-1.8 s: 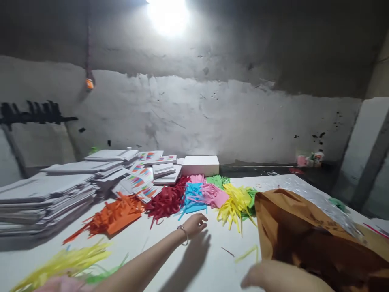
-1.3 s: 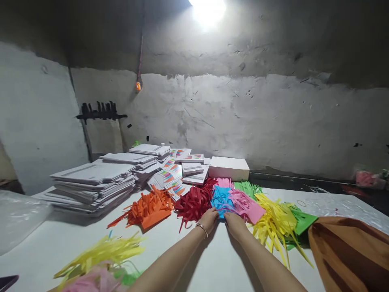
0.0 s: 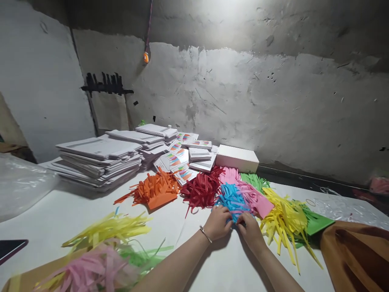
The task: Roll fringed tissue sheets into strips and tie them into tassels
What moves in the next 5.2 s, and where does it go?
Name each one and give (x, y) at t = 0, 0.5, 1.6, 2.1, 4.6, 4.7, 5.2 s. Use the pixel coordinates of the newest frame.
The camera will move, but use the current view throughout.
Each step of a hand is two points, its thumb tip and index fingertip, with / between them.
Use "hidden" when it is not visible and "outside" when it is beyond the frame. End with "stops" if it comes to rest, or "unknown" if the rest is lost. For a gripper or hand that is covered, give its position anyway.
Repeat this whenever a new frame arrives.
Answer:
blue fringed tissue sheet: hidden hidden hidden (238, 219) outside outside outside
left hand: (233, 223)/(233, 223) (230, 218)/(229, 215) (229, 213)/(229, 210) (233, 226)/(238, 225) outside outside outside
right hand: (234, 221)/(237, 222) (237, 222)/(240, 224) (236, 217)/(239, 216) (238, 215)/(240, 216) outside outside unknown

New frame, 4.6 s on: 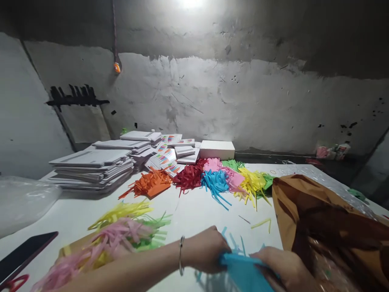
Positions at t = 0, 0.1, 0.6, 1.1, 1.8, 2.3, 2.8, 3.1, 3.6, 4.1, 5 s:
blue fringed tissue sheet: (244, 269) (245, 274) (240, 277) outside outside outside outside outside outside outside outside
left hand: (224, 275)/(227, 267) (217, 270)/(217, 265) (177, 252)/(199, 235) outside outside outside outside (200, 291)/outside outside outside outside
right hand: (257, 267)/(250, 268) (258, 262)/(256, 270) outside outside outside outside outside (225, 281)/(223, 275) outside outside outside

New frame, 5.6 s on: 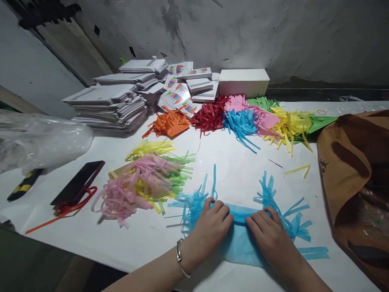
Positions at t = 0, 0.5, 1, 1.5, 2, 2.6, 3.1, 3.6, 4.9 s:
left hand: (229, 222)/(230, 225) (222, 215)/(224, 220) (223, 210)/(225, 213) (227, 213)/(228, 218) (230, 217)/(230, 223) (231, 214)/(230, 220) (230, 218)/(231, 224) (233, 217)/(232, 221) (241, 217)/(235, 223)
right hand: (253, 224)/(244, 221) (254, 217)/(250, 221) (246, 218)/(238, 220) (244, 224)/(237, 221) (252, 227)/(244, 228) (255, 222)/(254, 228) (256, 224)/(250, 229) (247, 221)/(242, 226) (252, 223)/(244, 226)

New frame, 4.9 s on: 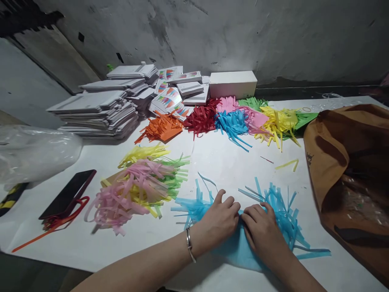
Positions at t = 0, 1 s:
left hand: (236, 214)/(231, 220) (281, 230)/(301, 228)

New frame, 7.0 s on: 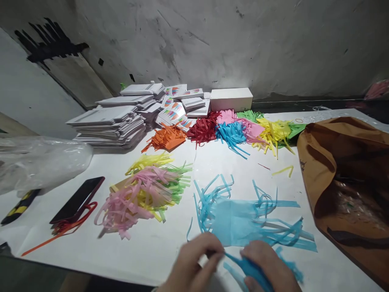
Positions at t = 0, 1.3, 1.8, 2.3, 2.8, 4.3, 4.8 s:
blue fringed tissue sheet: (246, 266) (161, 192) stops
blue fringed tissue sheet: (238, 221) (240, 233) (237, 226) (237, 226) (235, 223) (231, 224) (229, 228)
left hand: (214, 246)/(217, 252) (226, 257)/(233, 243) (243, 278)/(248, 248) (227, 251)/(232, 242) (221, 214)/(218, 223) (218, 219)/(216, 228) (223, 231)/(226, 237)
right hand: (252, 263)/(245, 245) (257, 256)/(244, 249) (255, 257)/(244, 250) (251, 254)/(244, 247) (250, 214)/(251, 222) (245, 221)/(242, 225) (240, 233)/(237, 241)

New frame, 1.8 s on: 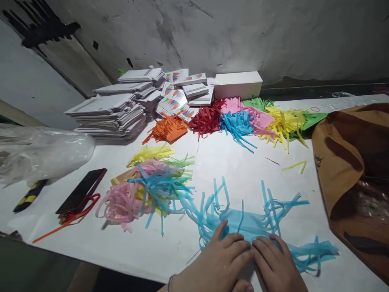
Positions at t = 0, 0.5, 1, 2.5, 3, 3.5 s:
blue fringed tissue sheet: (242, 227) (242, 228) (239, 224) (234, 224) stops
left hand: (247, 283)/(253, 251) (230, 252)/(236, 243) (224, 212)/(221, 220) (221, 216)/(218, 226) (226, 230)/(229, 236) (219, 223)/(221, 228)
right hand: (260, 260)/(248, 251) (256, 256)/(248, 248) (256, 214)/(256, 222) (250, 222)/(247, 225) (244, 234)/(240, 241) (250, 219)/(254, 230)

